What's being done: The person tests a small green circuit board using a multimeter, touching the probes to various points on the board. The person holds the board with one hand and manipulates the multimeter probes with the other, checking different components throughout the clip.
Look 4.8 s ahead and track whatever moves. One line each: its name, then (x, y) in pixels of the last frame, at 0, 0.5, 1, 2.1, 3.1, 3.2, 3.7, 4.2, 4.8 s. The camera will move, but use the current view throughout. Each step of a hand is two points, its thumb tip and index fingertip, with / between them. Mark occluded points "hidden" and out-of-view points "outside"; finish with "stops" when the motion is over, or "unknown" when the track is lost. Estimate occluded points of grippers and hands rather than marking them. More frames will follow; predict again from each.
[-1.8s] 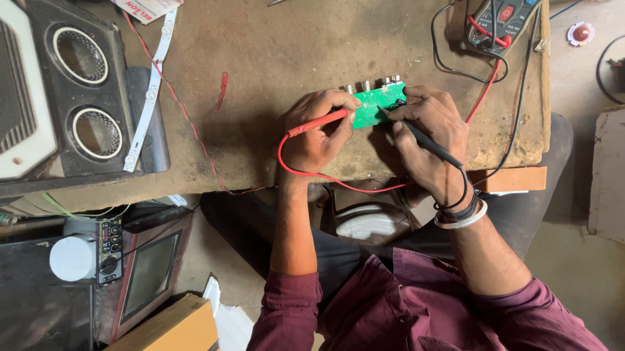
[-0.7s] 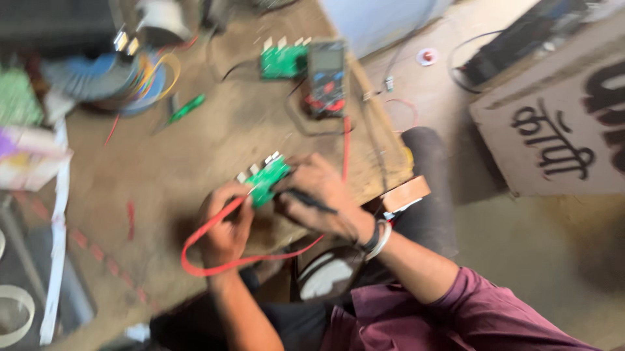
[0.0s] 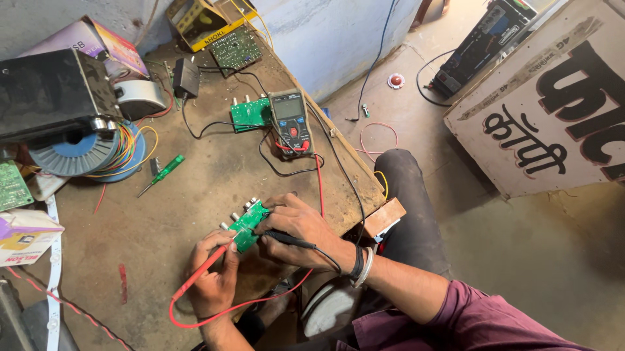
black multimeter probe: (286, 239) (286, 240) (288, 242) (284, 231) (304, 231) (302, 234) (308, 231) (312, 225) (311, 226)
left hand: (234, 243)/(227, 237) (233, 245)/(226, 241) (236, 245)/(228, 240) (228, 248)/(221, 245) (227, 246)/(219, 243) stops
right hand: (268, 242)/(259, 231) (268, 244)/(260, 233) (271, 244)/(264, 233) (264, 230)/(256, 220) (283, 231)/(277, 228) (281, 235)/(273, 232) (286, 228)/(280, 227) (289, 218)/(283, 215) (288, 216)/(281, 217)

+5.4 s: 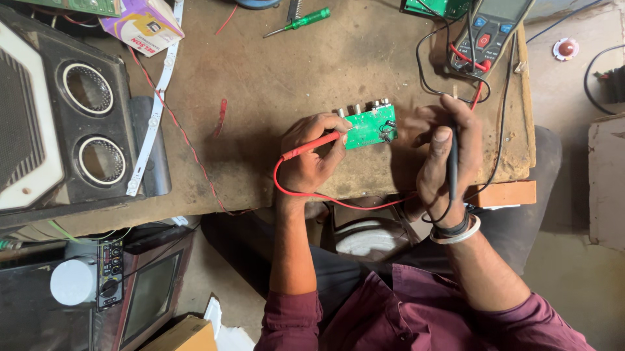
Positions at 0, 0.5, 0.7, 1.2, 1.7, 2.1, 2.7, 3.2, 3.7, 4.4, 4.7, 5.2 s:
small green circuit board: (369, 126) (369, 127) (369, 127) (369, 123) (367, 128) (365, 135) (366, 140) (362, 139) (365, 131) (366, 119) (366, 120) (364, 129)
black multimeter probe: (453, 156) (431, 158) (431, 158) (429, 158) (420, 156) (413, 160) (422, 161) (418, 163) (422, 164) (414, 164) stops
left hand: (345, 136)/(341, 127) (344, 135)/(341, 128) (344, 135)/(340, 128) (344, 135)/(340, 128) (341, 131)/(335, 126) (341, 130)/(337, 124) (336, 125)/(333, 122) (338, 124)/(331, 116) (338, 130)/(331, 125) (347, 132)/(338, 128) (348, 134)/(338, 124) (342, 128)/(337, 117)
right hand: (441, 127)/(447, 103) (424, 139)/(419, 119) (423, 137)/(418, 117) (414, 135)/(417, 114) (392, 128)/(409, 107) (380, 139)/(401, 124) (398, 136)/(410, 127) (391, 138)/(404, 128) (394, 140)/(410, 130) (388, 140)/(401, 130) (386, 136)/(408, 125) (392, 132)/(407, 124)

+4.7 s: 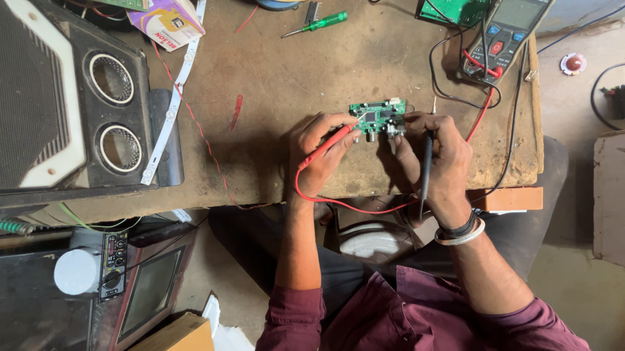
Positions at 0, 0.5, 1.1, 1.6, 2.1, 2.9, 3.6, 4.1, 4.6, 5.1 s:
red multimeter probe: (327, 145) (326, 141) (326, 130) (326, 131) (324, 119) (325, 122) (328, 122) (324, 118) (326, 120) (329, 111)
black multimeter probe: (428, 161) (425, 160) (428, 153) (448, 160) (406, 163) stops
left hand: (360, 131)/(351, 120) (355, 124)/(351, 114) (361, 129)/(354, 123) (346, 118)/(348, 103) (347, 118)/(351, 109) (345, 115)/(349, 103) (349, 117)/(353, 104) (345, 113)/(350, 104) (347, 114)/(351, 101) (350, 115)/(354, 109)
right hand: (398, 135)/(420, 124) (403, 132)/(418, 124) (403, 130)/(423, 111) (432, 133)/(422, 103) (384, 156)/(390, 143) (385, 156)/(393, 141) (383, 159)/(391, 147) stops

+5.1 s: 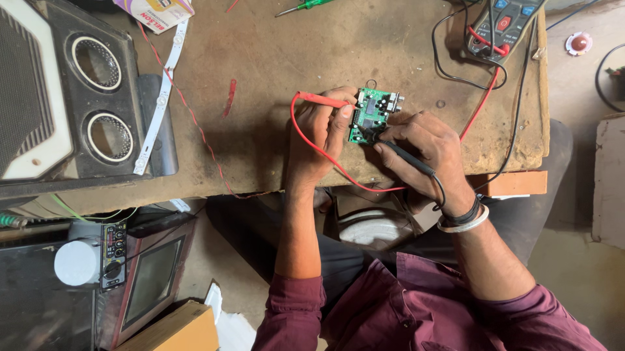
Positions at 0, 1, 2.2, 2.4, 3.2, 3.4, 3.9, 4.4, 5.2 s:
black multimeter probe: (404, 155) (417, 151) (415, 155) stops
right hand: (381, 150)/(388, 136) (391, 137)/(401, 135) (385, 144)/(395, 138) stops

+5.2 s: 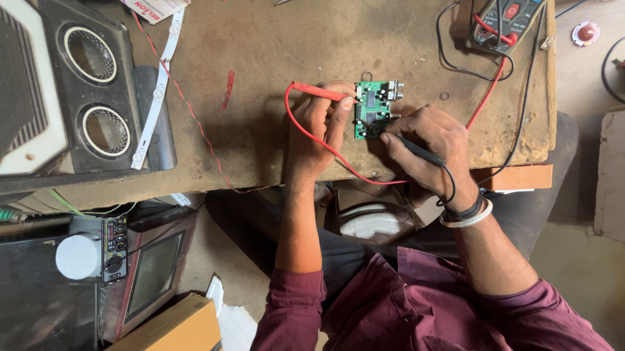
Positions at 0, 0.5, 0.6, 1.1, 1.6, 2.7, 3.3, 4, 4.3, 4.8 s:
black multimeter probe: (415, 149) (418, 148) (419, 147) (415, 145) (425, 131) (423, 139) (423, 140) (420, 141) stops
right hand: (386, 139)/(395, 132) (387, 138)/(397, 130) (388, 137)/(396, 129) (384, 139)/(393, 126) (391, 124)/(402, 115) (391, 130)/(396, 122) (392, 128)/(400, 121) (388, 131)/(394, 123) stops

